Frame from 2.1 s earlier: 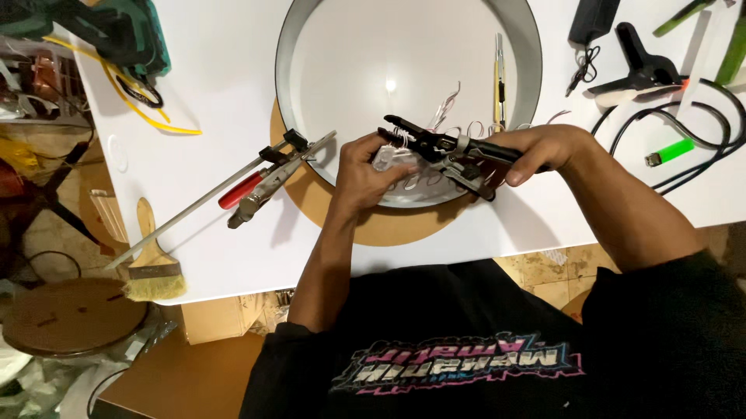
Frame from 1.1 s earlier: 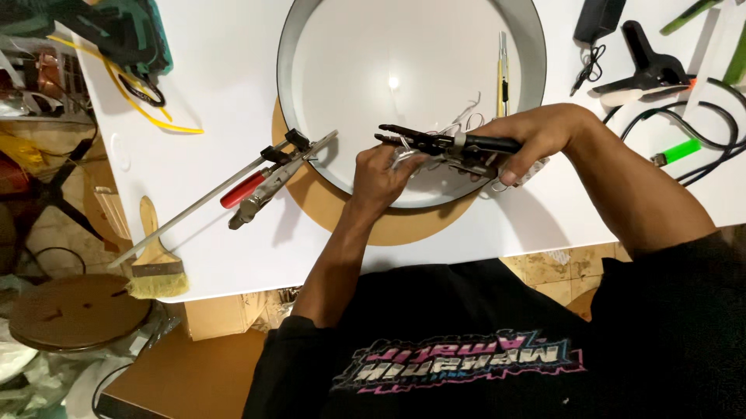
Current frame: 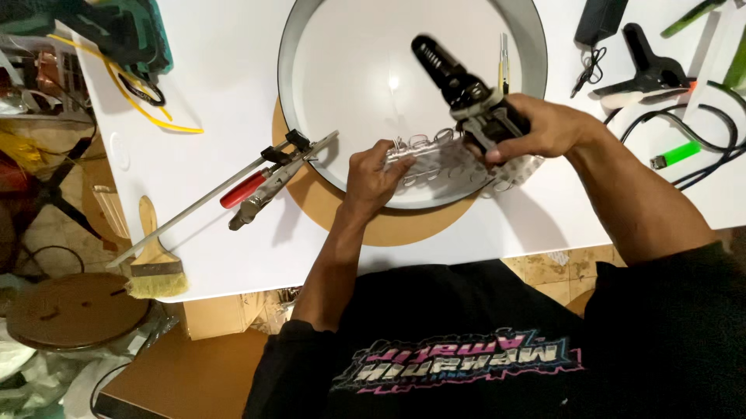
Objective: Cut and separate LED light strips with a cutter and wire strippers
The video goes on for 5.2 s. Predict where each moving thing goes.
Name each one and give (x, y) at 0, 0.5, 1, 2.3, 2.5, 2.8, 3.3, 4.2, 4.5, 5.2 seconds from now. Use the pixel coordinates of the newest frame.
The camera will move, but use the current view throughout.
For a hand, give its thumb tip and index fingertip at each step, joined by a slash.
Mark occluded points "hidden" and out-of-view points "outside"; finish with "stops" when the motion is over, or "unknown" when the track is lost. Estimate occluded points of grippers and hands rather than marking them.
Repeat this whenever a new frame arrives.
black and grey wire strippers: (472, 102) (522, 103) (514, 149) (457, 82) stops
long white LED module strip: (449, 158) (438, 146) (428, 148) (371, 217) (383, 214) (401, 193) (416, 189) (428, 192) (430, 192) (421, 183)
left hand: (411, 161)/(399, 154) (398, 133)/(374, 114) (416, 163)/(384, 130) (305, 234)/(298, 215) (300, 234)/(311, 214) (321, 209)/(345, 181) (391, 176)/(360, 161) (409, 189)/(399, 181) (417, 199)/(403, 186) (395, 183)/(388, 172)
right hand: (478, 166)/(469, 155) (515, 175)/(514, 102) (506, 201)/(519, 151) (434, 117)/(478, 69) (433, 115)/(458, 77) (515, 155)/(451, 136) (440, 202)/(426, 175) (458, 188)/(448, 177) (462, 187)/(450, 175) (444, 184)/(439, 162)

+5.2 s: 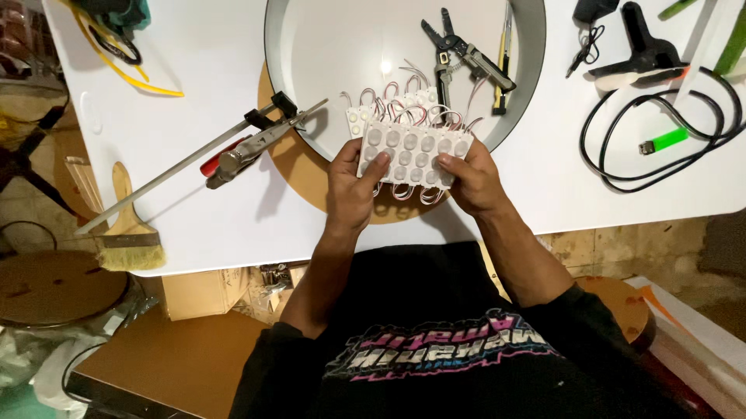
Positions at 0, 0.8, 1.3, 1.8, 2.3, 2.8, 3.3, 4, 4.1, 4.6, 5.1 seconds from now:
black and grey wire strippers: (455, 54) (455, 54) (455, 54) (455, 54) (468, 43) (450, 65) (447, 65) (487, 134) (487, 143) (477, 156) (452, 154)
long white LED module strip: (415, 155) (422, 168) (435, 159) (425, 163) (391, 179) (417, 155) (413, 152) (408, 182) (405, 182) (389, 186) (392, 194)
left hand: (389, 153)/(382, 142) (379, 158)/(387, 138) (380, 169)/(398, 138) (414, 162)/(408, 131) (377, 158)/(372, 139) (404, 134)/(397, 117) (396, 138)/(389, 125) (409, 170)/(401, 154) (411, 173)/(402, 157) (392, 179)/(393, 161) (401, 183)/(390, 172)
right hand: (438, 156)/(434, 134) (440, 191)/(460, 124) (462, 157)/(462, 120) (444, 167)/(458, 135) (445, 100)/(479, 56) (457, 87)/(477, 51) (440, 118)/(466, 49) (505, 169)/(463, 152) (520, 175)/(484, 173) (513, 183)/(472, 185) (478, 190)/(440, 183)

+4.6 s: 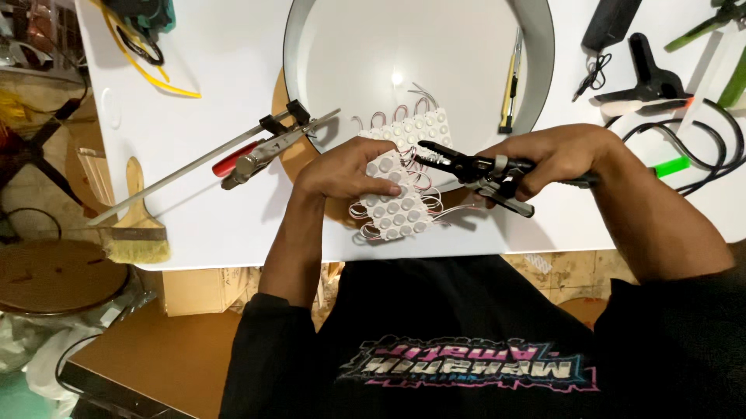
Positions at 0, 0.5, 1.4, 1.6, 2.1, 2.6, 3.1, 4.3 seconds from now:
black and grey wire strippers: (480, 172) (456, 169) (442, 170) (440, 169) (468, 118) (477, 109) (464, 95) (449, 67)
long white LED module strip: (393, 196) (396, 203) (386, 202) (391, 204) (395, 218) (394, 162) (381, 148) (398, 163)
left hand: (396, 189)/(399, 172) (405, 193)/(395, 182) (396, 193)/(394, 180) (400, 194)/(397, 184) (401, 208)/(402, 196) (383, 155)/(377, 138) (366, 149)/(360, 133) (363, 142)/(354, 136)
right hand: (514, 200)/(474, 199) (479, 204)/(443, 195) (463, 212)/(430, 198) (453, 215)/(426, 192) (445, 159)/(438, 140) (458, 127)/(468, 90) (437, 116)/(473, 81) (420, 129)/(397, 124)

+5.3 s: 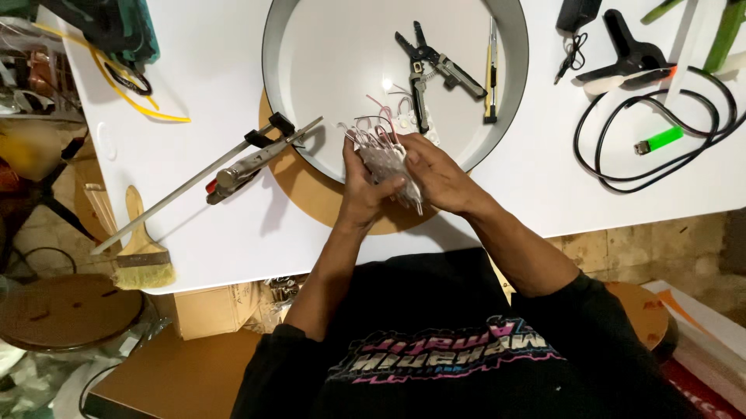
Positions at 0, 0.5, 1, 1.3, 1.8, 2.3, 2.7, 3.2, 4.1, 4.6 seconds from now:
black and grey wire strippers: (428, 63) (428, 63) (428, 63) (428, 63) (428, 63) (428, 63) (428, 63) (428, 63) (431, 78) (429, 97)
long white LED module strip: (388, 171) (353, 196) (343, 203) (338, 208) (340, 211) (360, 191) (373, 178) (384, 183) (369, 184) (368, 185)
short white LED module strip: (410, 123) (384, 140) (380, 148) (384, 151) (391, 134) (488, 102) outside (710, 176) (685, 187) (685, 187)
yellow utility knife: (491, 72) (491, 72) (491, 72) (491, 72) hidden hidden hidden hidden (491, 55) (452, 74)
left hand: (415, 185)/(355, 132) (349, 214)/(357, 154) (336, 217)/(340, 167) (337, 227)/(345, 180) (315, 228)/(351, 172) (344, 209)/(385, 167) (364, 189)/(395, 151) (370, 196)/(386, 151) (349, 192)/(384, 155) (346, 190)/(389, 160)
right hand: (410, 152)/(386, 140) (401, 146)/(406, 112) (396, 168)/(385, 114) (397, 147)/(388, 121) (388, 139)/(403, 116) (488, 119)/(505, 78) outside (711, 185)/(736, 192) (421, 121)/(461, 75) (418, 136)/(450, 91)

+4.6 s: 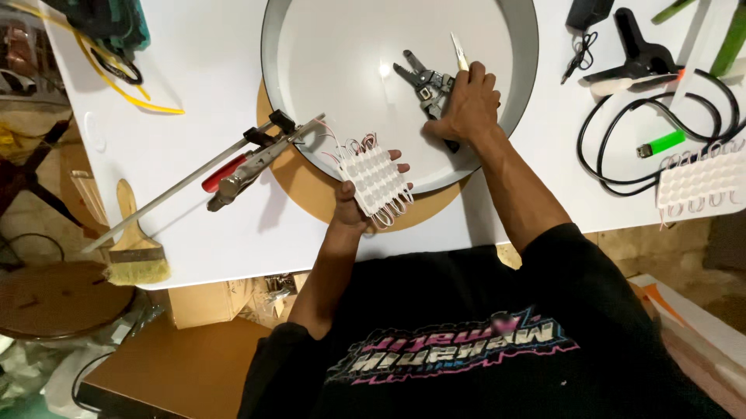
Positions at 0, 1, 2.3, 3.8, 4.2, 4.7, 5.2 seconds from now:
black and grey wire strippers: (437, 88) (421, 99) (418, 100) stops
long white LED module strip: (374, 180) (373, 180) (386, 206) (387, 185) (382, 171) (362, 167) (361, 177)
yellow utility knife: (463, 65) (433, 85) (434, 91) (443, 84) stops
left hand: (352, 186)/(396, 154) (352, 183)/(388, 147) (362, 229)/(398, 152) (410, 217)/(370, 135) (411, 212)/(339, 135) (399, 195)/(374, 170) (390, 154)/(396, 148)
right hand: (425, 129)/(459, 83) (419, 142)/(443, 93) (412, 141)/(444, 99) (408, 115)/(430, 85) (400, 138)/(398, 147) (399, 145)/(398, 157) (393, 161)/(397, 165)

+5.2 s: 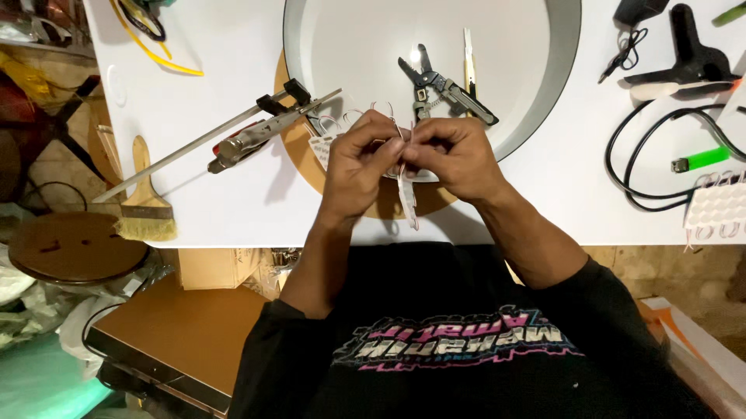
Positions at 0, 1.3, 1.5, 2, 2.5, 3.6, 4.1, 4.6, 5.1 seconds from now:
black and grey wire strippers: (432, 88) (437, 91) (456, 101) (448, 155) (449, 151) (466, 150) (454, 160) stops
long white LED module strip: (367, 163) (364, 178) (357, 176) (353, 172) (352, 172) (352, 162) stops
left hand: (400, 142)/(406, 136) (394, 148)/(395, 144) (398, 149)/(399, 143) (409, 141)/(403, 134) (397, 135)/(390, 130) (402, 147)/(407, 152) (402, 158)/(404, 163) stops
right hand: (402, 150)/(406, 155) (442, 123)/(451, 78) (451, 122)/(440, 93) (435, 167)/(411, 146) (432, 164)/(412, 143) (477, 162)/(449, 129) (475, 164)/(443, 129) stops

